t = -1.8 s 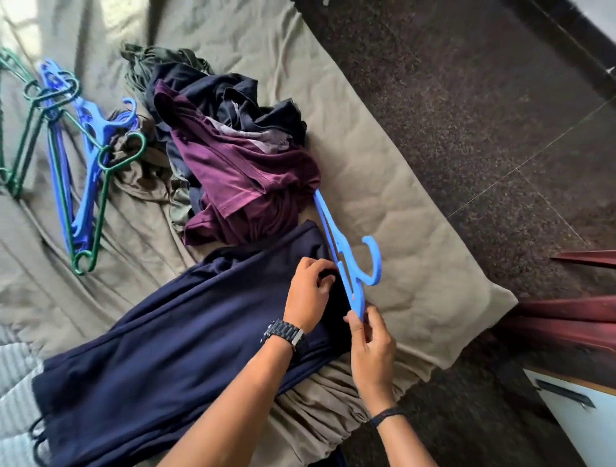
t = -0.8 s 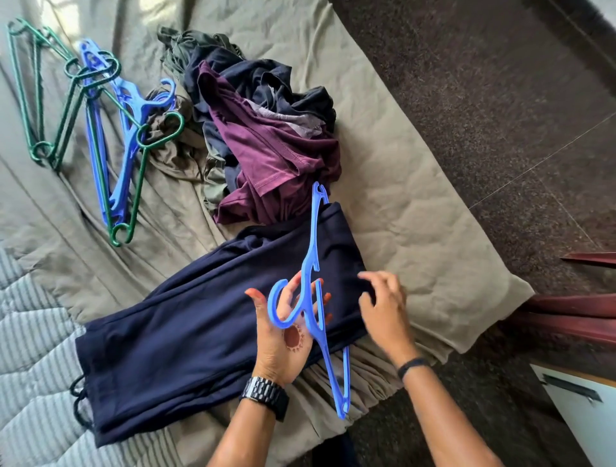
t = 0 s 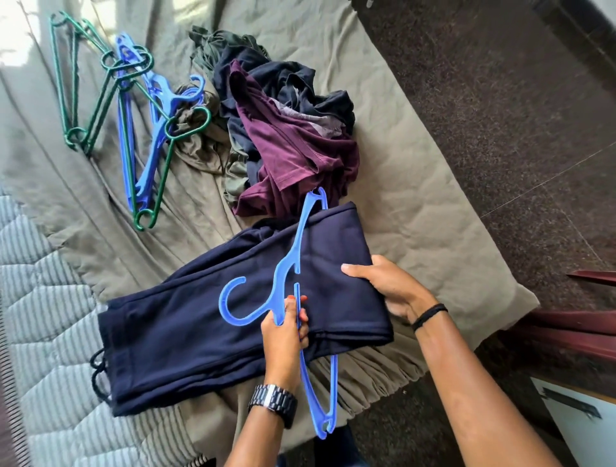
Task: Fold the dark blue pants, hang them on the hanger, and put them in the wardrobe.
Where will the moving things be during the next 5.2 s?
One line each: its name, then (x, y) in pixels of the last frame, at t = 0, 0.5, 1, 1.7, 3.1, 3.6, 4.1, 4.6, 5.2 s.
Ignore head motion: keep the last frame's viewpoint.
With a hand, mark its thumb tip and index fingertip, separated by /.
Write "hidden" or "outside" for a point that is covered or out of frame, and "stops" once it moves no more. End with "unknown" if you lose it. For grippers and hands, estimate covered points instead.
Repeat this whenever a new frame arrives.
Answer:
dark blue pants: (245, 313) (254, 318) (274, 336) (351, 344) hidden hidden hidden hidden hidden
blue plastic hanger: (294, 294) (188, 321) (230, 326) (283, 298) hidden hidden hidden hidden hidden
left hand: (290, 296)/(306, 300) (205, 307)/(221, 312) (248, 312)/(264, 318) (317, 274)/(343, 293) unknown
right hand: (340, 270)/(333, 267) (360, 269)/(349, 258) (398, 310)/(406, 287) (325, 290)/(329, 272) unknown

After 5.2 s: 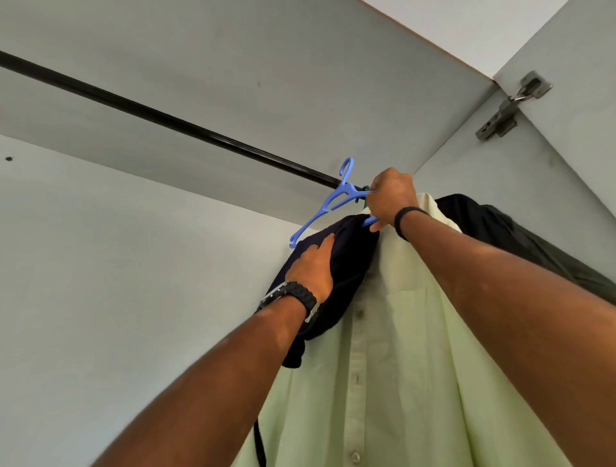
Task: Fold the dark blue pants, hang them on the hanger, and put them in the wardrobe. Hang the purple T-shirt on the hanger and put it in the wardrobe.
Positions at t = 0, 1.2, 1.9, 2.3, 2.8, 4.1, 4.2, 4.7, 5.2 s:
dark blue pants: (327, 270) (353, 304) hidden hidden hidden hidden hidden hidden hidden
blue plastic hanger: (341, 197) (367, 205) hidden hidden hidden hidden hidden hidden hidden
left hand: (317, 270)/(331, 230) (356, 318)/(360, 270) unknown
right hand: (373, 200)/(371, 198) (410, 280)/(401, 264) unknown

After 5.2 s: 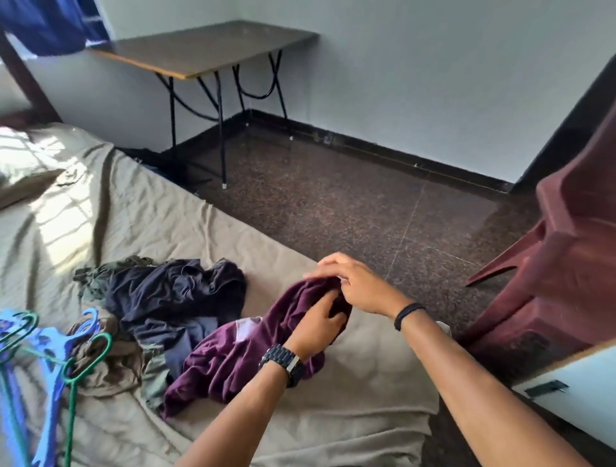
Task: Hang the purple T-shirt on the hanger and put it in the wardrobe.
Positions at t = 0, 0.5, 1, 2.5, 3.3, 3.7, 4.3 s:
purple T-shirt with tree print: (255, 347) (266, 383) (245, 438) hidden hidden hidden outside
left hand: (340, 311)/(346, 291) (365, 348)/(369, 319) (318, 327)/(306, 302) unknown
right hand: (347, 279)/(303, 272) (382, 272)/(375, 273) (551, 198)/(500, 202) unknown

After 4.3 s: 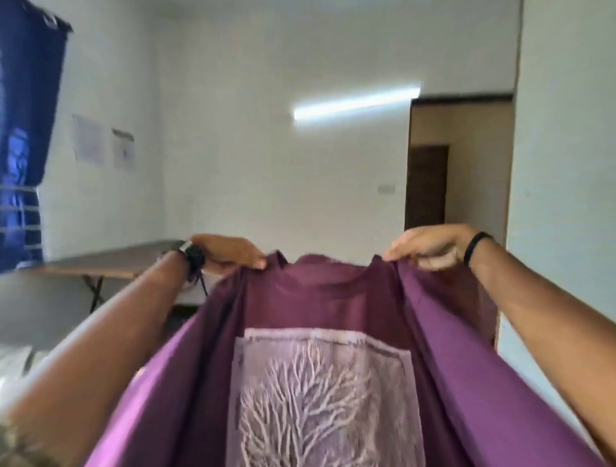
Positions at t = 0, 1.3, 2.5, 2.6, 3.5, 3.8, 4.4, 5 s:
purple T-shirt with tree print: (322, 380) outside outside outside outside outside outside outside
green plastic hanger: outside outside outside outside (351, 438) (356, 442) (358, 438) (325, 426)
left hand: (270, 265)/(268, 271) outside outside outside outside/(286, 460) (280, 464)/(281, 456) (271, 453)/(275, 451) (284, 434)/(285, 431)
right hand: (387, 265)/(385, 270) outside outside outside (369, 436)/(366, 430) (377, 438)/(374, 433) (376, 429)/(373, 433) (348, 413)/(340, 414)

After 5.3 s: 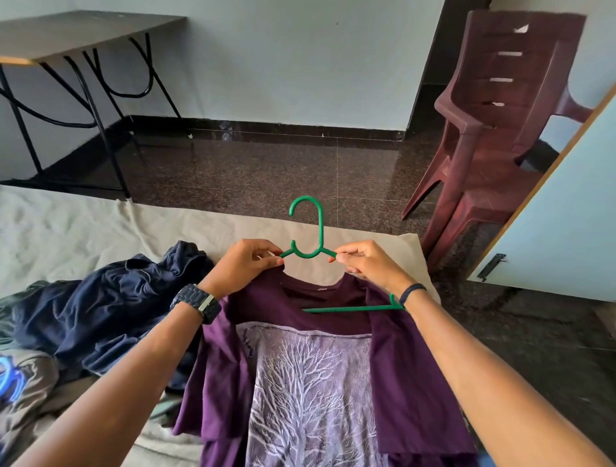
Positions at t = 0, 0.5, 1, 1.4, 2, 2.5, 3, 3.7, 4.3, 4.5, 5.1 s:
purple T-shirt with tree print: (316, 376) (311, 373) (306, 371) (315, 368) (318, 371) (322, 361) (342, 306) outside hidden hidden hidden
green plastic hanger: (310, 262) (288, 247) (291, 247) (300, 256) (313, 264) (310, 242) (348, 125) hidden hidden hidden hidden
left hand: (283, 261)/(284, 257) (262, 248)/(266, 240) (271, 242)/(272, 243) (271, 251)/(274, 251) (284, 259)/(283, 262) (283, 236)/(279, 242) (306, 112)/(304, 124) outside unknown
right hand: (340, 257)/(331, 262) (381, 258)/(369, 263) (346, 294)/(356, 297) (385, 286)/(383, 282) (371, 270)/(378, 267) (381, 230)/(378, 245) (425, 172)/(421, 179) unknown

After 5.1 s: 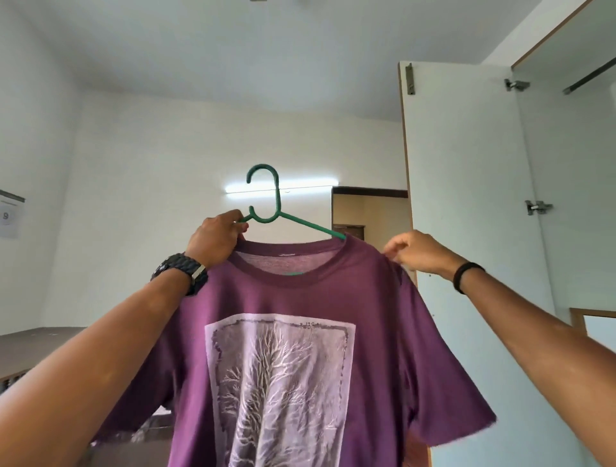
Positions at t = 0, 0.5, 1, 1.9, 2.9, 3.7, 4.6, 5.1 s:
purple T-shirt with tree print: (289, 361) (308, 359) (323, 351) (337, 363) (480, 327) (604, 158) outside outside
green plastic hanger: (271, 223) (302, 234) (311, 230) (329, 240) (459, 254) (585, 77) outside outside
left hand: (241, 223)/(245, 231) (266, 233)/(263, 243) (228, 244)/(212, 273) (290, 245)/(287, 250) (467, 274)/(459, 275) (600, 118)/(587, 101) outside outside
right hand: (398, 253)/(382, 257) (338, 240)/(339, 252) (353, 232)/(358, 247) (370, 244)/(370, 256) (516, 262)/(513, 270) outside outside outside

